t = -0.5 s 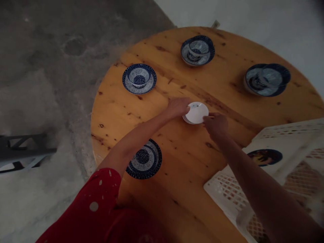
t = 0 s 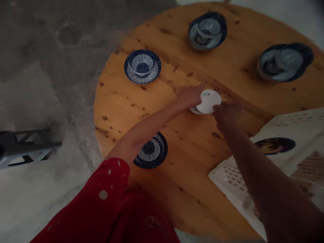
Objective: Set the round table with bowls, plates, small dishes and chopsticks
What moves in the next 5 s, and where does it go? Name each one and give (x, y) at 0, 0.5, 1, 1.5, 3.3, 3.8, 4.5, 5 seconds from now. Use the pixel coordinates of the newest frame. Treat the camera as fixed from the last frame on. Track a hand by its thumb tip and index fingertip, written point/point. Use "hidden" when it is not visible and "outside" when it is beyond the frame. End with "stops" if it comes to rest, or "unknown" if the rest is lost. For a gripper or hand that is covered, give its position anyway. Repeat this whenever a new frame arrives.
small white dish: (209, 101) (223, 104) (181, 186) (173, 179) (172, 168) stops
left hand: (199, 97)/(203, 91) (206, 91)/(209, 92) (172, 177)/(177, 167) (153, 184)/(154, 180) (163, 173)/(163, 173) (162, 173)/(161, 172) (105, 200)/(107, 196) (106, 187)/(110, 183)

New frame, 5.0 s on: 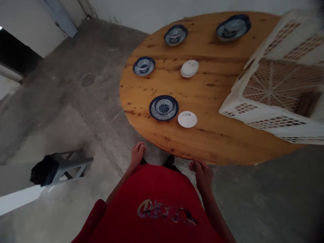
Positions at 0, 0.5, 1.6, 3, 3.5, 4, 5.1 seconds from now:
small white dish: hidden hidden hidden (192, 68) (186, 62) (149, 84) (147, 85)
left hand: (143, 145)/(145, 145) (105, 139)/(108, 139) (133, 94)/(134, 97) unknown
right hand: (195, 161)/(193, 160) (136, 138)/(137, 139) (137, 90)/(138, 95) (185, 73)/(188, 74) (183, 64)/(181, 65) (147, 84)/(147, 89) (144, 85)/(144, 89)

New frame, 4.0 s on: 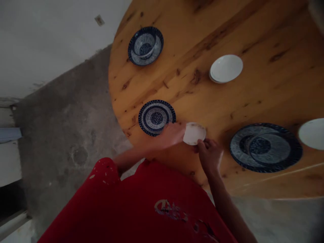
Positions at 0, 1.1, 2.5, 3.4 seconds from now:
small white dish: (194, 134) (187, 135) (183, 134) (183, 134)
left hand: (182, 134)/(182, 131) (177, 145)/(178, 135) (172, 146)/(173, 139) (184, 95)/(183, 99)
right hand: (199, 141)/(198, 142) (189, 142)/(190, 143) (195, 140)/(192, 143) (229, 84)/(227, 88)

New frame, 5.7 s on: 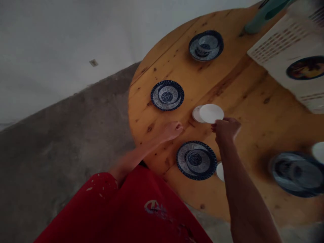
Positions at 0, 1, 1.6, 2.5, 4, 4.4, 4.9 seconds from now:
small white dish: (212, 113) (170, 122) (169, 122) (171, 121) (172, 118) stops
small white dish: hidden (201, 111) (201, 111) (201, 111) hidden (204, 109) (178, 111)
left hand: (180, 128)/(180, 130) (164, 121)/(160, 126) (163, 120)/(160, 125) (164, 119)/(161, 124) (149, 111)/(144, 115) (162, 112)/(158, 116) (170, 112)/(170, 115)
right hand: (214, 124)/(219, 121) (170, 129)/(172, 128) stops

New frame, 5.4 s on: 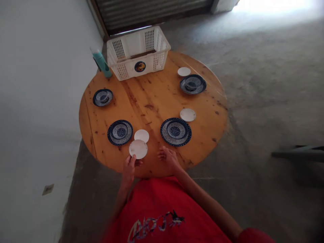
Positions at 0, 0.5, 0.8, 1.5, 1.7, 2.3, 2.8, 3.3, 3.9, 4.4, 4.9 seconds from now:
small white dish: (138, 149) (135, 161) (132, 165) (134, 161) (133, 161) (134, 162) (135, 162) (136, 162) (138, 160) stops
left hand: (137, 154)/(138, 156) (134, 167)/(136, 169) (132, 170)/(133, 173) (132, 166)/(133, 168) (132, 166)/(133, 168) (134, 166)/(134, 169) (134, 167)/(135, 170) (135, 167)/(136, 170) (137, 164)/(139, 168) (137, 165)/(139, 168) (135, 164)/(136, 167)
right hand: (162, 145)/(161, 150) (175, 143)/(174, 146) (175, 144)/(175, 146) (175, 144)/(177, 144) (176, 144)/(178, 144) (176, 143)/(179, 144) (176, 143)/(178, 144) (179, 141)/(180, 142) (178, 146)/(179, 144) (178, 147)/(179, 146) (187, 145)/(184, 150)

